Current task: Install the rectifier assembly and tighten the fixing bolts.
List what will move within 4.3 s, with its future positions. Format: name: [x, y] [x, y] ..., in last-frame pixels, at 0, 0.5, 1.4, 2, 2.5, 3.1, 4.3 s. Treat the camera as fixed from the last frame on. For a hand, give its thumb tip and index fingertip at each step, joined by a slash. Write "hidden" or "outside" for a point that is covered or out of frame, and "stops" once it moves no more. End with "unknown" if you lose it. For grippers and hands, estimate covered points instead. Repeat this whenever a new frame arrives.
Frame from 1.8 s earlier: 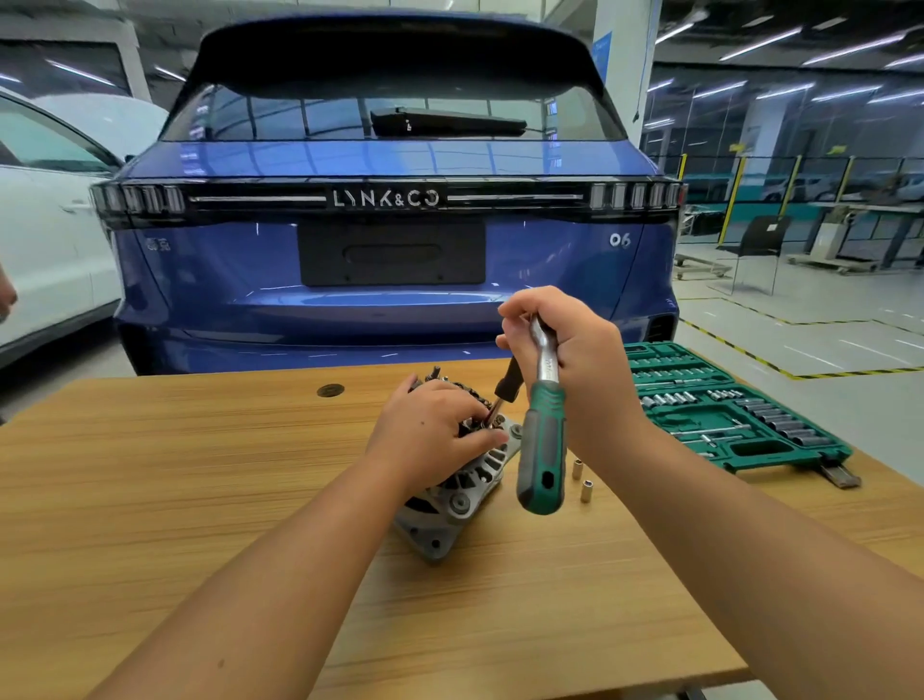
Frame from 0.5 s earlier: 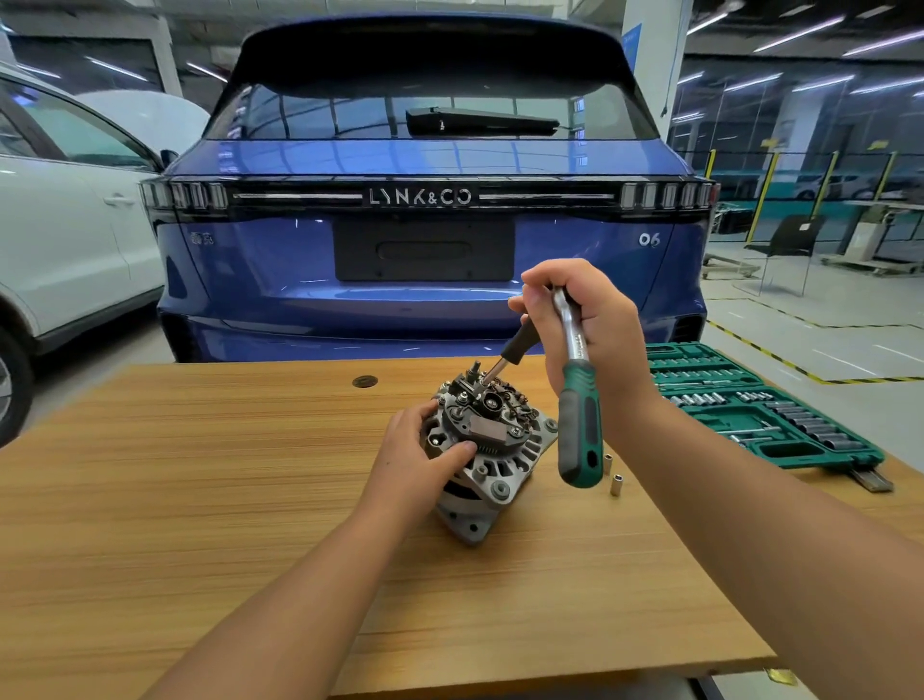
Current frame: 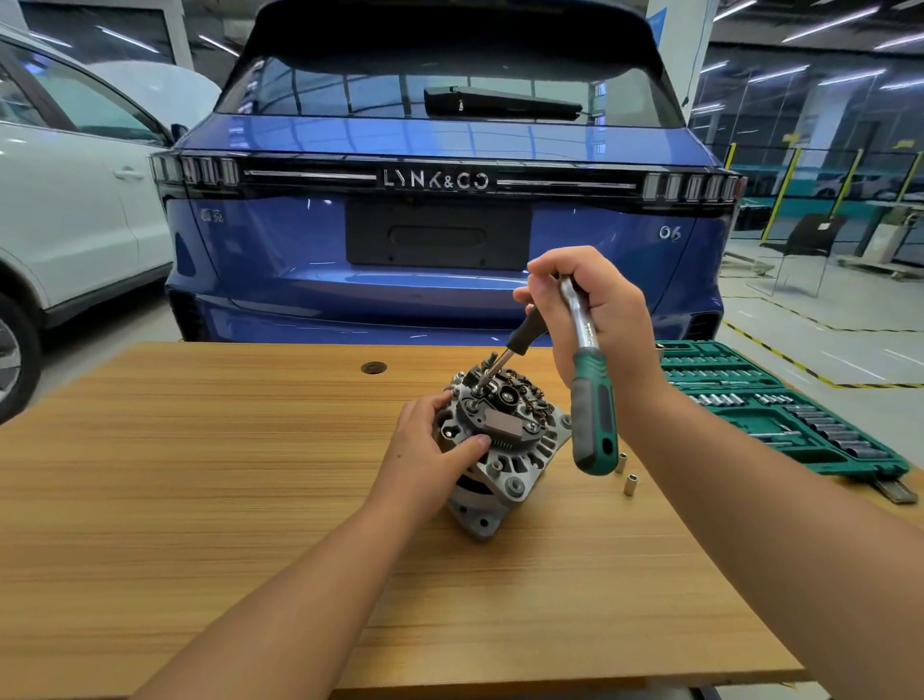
green-handled ratchet wrench with black extension driver: [585, 333] [559, 280] [553, 276] [557, 287] [575, 286] [527, 278] [553, 291]
left hand: [484, 434]/[451, 388] [486, 430]/[454, 388] [495, 360]/[510, 375] [496, 364]/[507, 366] [496, 361]/[504, 368] [499, 367]/[506, 370] [501, 368]/[518, 375]
right hand: [533, 278]/[528, 268] [514, 250]/[508, 246] [567, 291]/[514, 244] [563, 262]/[511, 230] [550, 264]/[517, 231] [502, 298]/[533, 293] [546, 277]/[524, 255]

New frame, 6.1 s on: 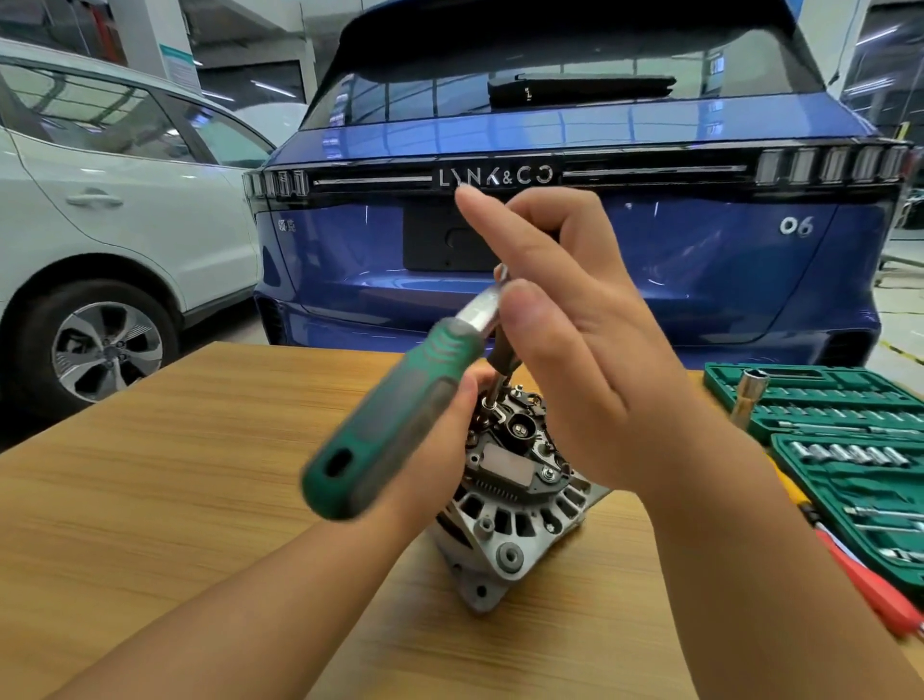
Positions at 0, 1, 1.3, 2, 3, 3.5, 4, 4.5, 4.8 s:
green-handled ratchet wrench with black extension driver: [479, 313] [607, 201] [698, 289] [553, 308] [605, 200] [546, 310] [486, 228] [658, 219] [614, 299]
left hand: [458, 381]/[494, 387] [507, 395]/[539, 399] [498, 388]/[528, 396] [498, 383]/[521, 386] [493, 388]/[522, 401] [495, 377]/[518, 384] [502, 389]/[529, 397] [495, 387]/[524, 400] [497, 393]/[523, 383]
right hand: [508, 285]/[464, 194] [585, 226]/[567, 213] [564, 226]/[559, 202] [556, 271]/[494, 224] [574, 241]/[564, 199] [527, 309]/[483, 229] [526, 244]/[545, 235] [598, 226]/[603, 202] [542, 257]/[540, 205]

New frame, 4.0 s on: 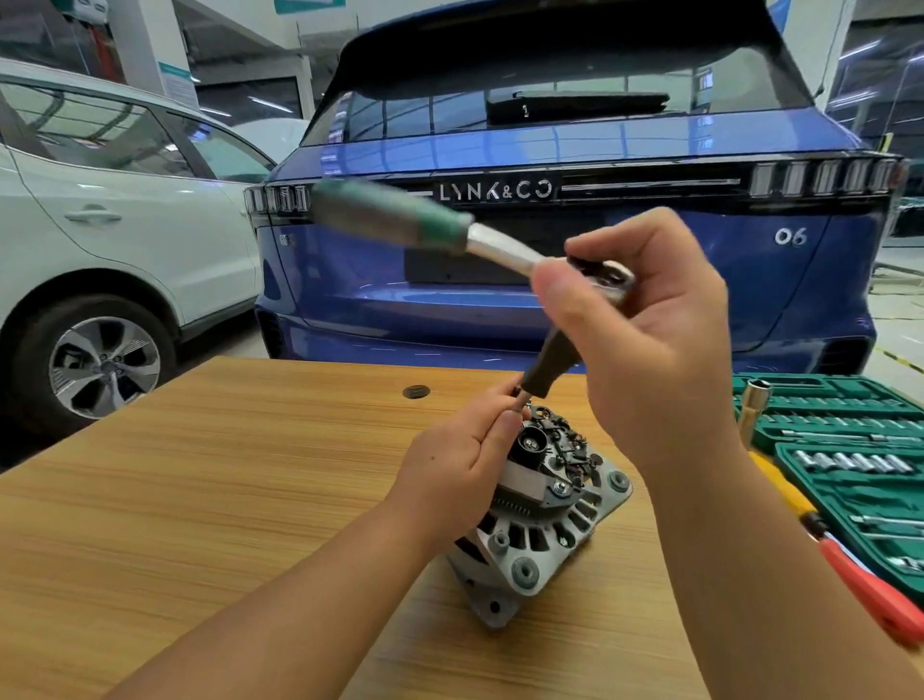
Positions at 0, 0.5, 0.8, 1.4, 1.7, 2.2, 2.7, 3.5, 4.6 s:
green-handled ratchet wrench with black extension driver: [500, 248] [667, 238] [625, 315] [529, 288] [548, 219] [572, 212] [646, 316] [598, 314] [682, 290]
left hand: [514, 404]/[540, 411] [506, 402]/[535, 414] [508, 407]/[533, 397] [506, 404]/[528, 404] [485, 391]/[519, 377] [513, 406]/[546, 415] [508, 409]/[543, 411] [507, 405]/[533, 420] [552, 459]/[520, 399]
right hand: [544, 266]/[563, 258] [612, 247]/[616, 224] [556, 276]/[555, 227] [550, 287]/[512, 245] [574, 252]/[565, 216] [600, 270]/[550, 241] [560, 269]/[557, 226] [564, 299]/[531, 217] [573, 225]/[581, 207]

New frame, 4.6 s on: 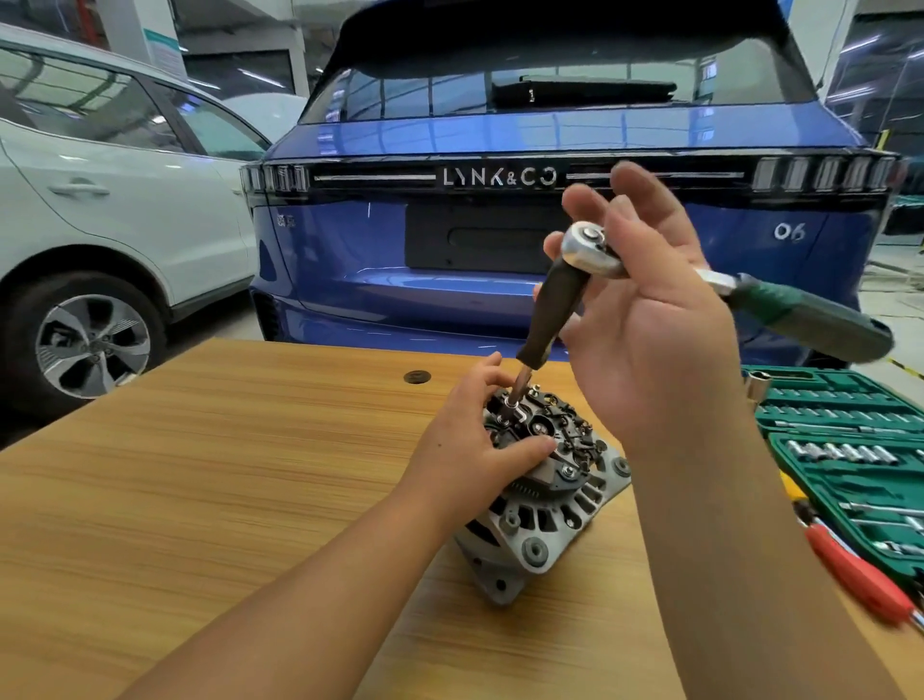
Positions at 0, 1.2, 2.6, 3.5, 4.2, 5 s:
green-handled ratchet wrench with black extension driver: [705, 281] [623, 242] [622, 245] [646, 270] [700, 269] [643, 285]
left hand: [562, 443]/[531, 385] [517, 391]/[539, 395] [513, 396]/[535, 404] [548, 428]/[527, 379] [529, 419]/[532, 385] [521, 409]/[532, 386]
right hand: [600, 214]/[607, 196] [585, 206]/[578, 209] [582, 216]/[565, 218] [569, 220]/[550, 207] [626, 226]/[607, 206] [587, 223]/[568, 216]

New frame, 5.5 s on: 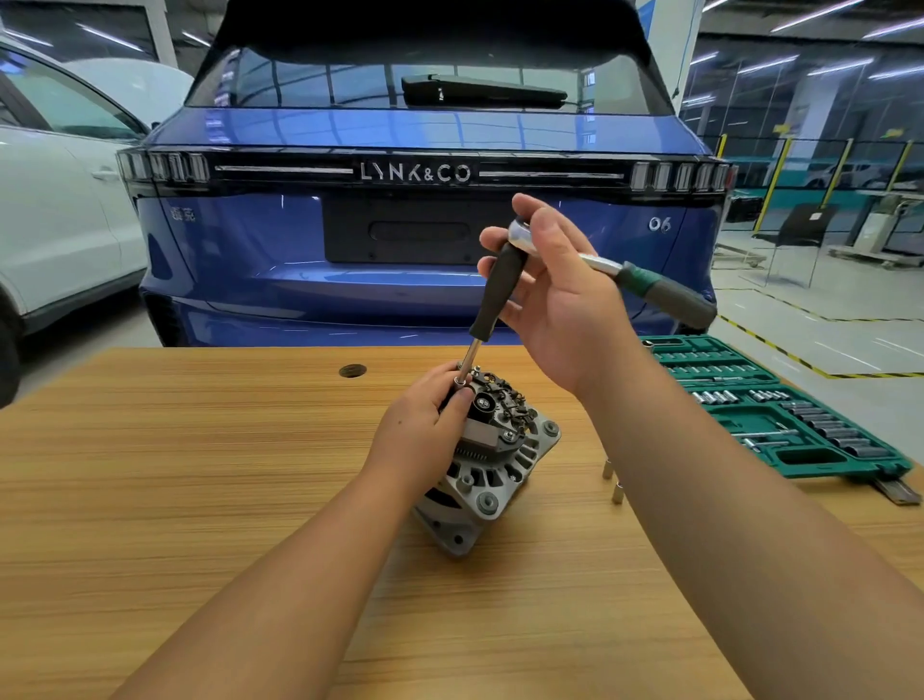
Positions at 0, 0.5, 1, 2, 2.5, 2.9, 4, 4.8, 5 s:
green-handled ratchet wrench with black extension driver: [596, 264] [568, 275] [603, 257] [576, 245] [534, 232] [583, 248] [529, 334] [499, 206] [553, 237]
left hand: [465, 386]/[476, 368] [462, 386]/[476, 371] [460, 381]/[477, 370] [463, 380]/[477, 372] [465, 380]/[475, 370] [463, 379]/[478, 377] [472, 384]/[481, 379] [494, 354]/[505, 372] [491, 350]/[504, 374]
right hand: [540, 217]/[510, 209] [511, 230]/[501, 220] [530, 218]/[513, 235] [521, 233]/[528, 245] [513, 228]/[516, 222] [519, 239]/[540, 230] [541, 298]/[493, 261] [492, 223]/[484, 259] [527, 216]/[525, 220]

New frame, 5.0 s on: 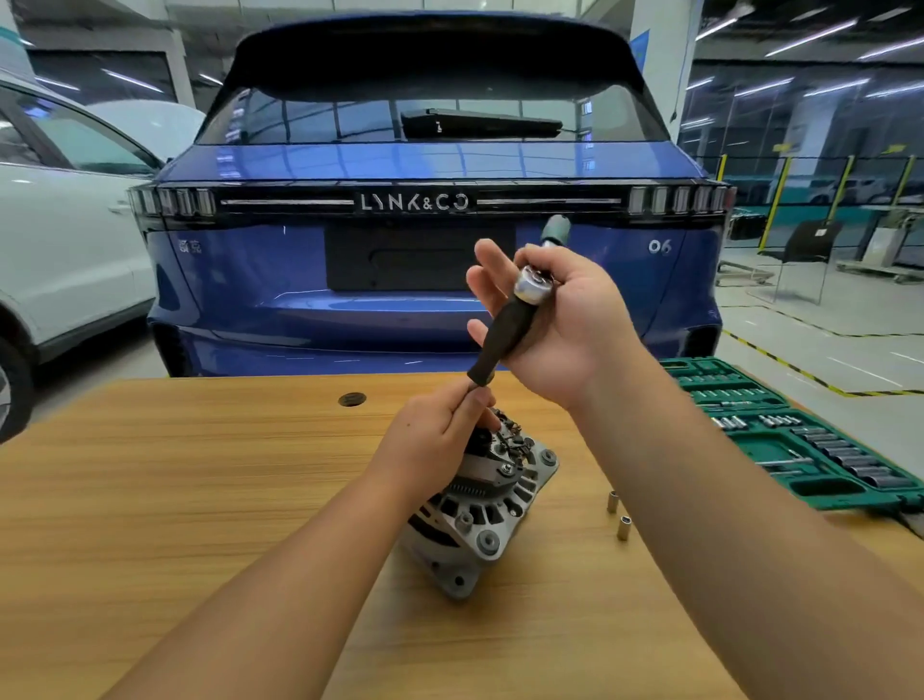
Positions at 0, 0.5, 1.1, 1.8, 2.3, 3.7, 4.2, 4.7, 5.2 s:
green-handled ratchet wrench with black extension driver: [541, 270] [525, 310] [480, 254] [548, 327] [542, 262] [537, 332] [596, 311] [504, 336] [535, 328]
right hand: [513, 250]/[511, 255] [479, 300]/[468, 252] [479, 287]/[497, 260] [497, 315]/[491, 245] [472, 291]/[474, 276] [518, 314]/[481, 244] [480, 299]/[494, 247] [504, 302]/[465, 254] [467, 304]/[498, 242]

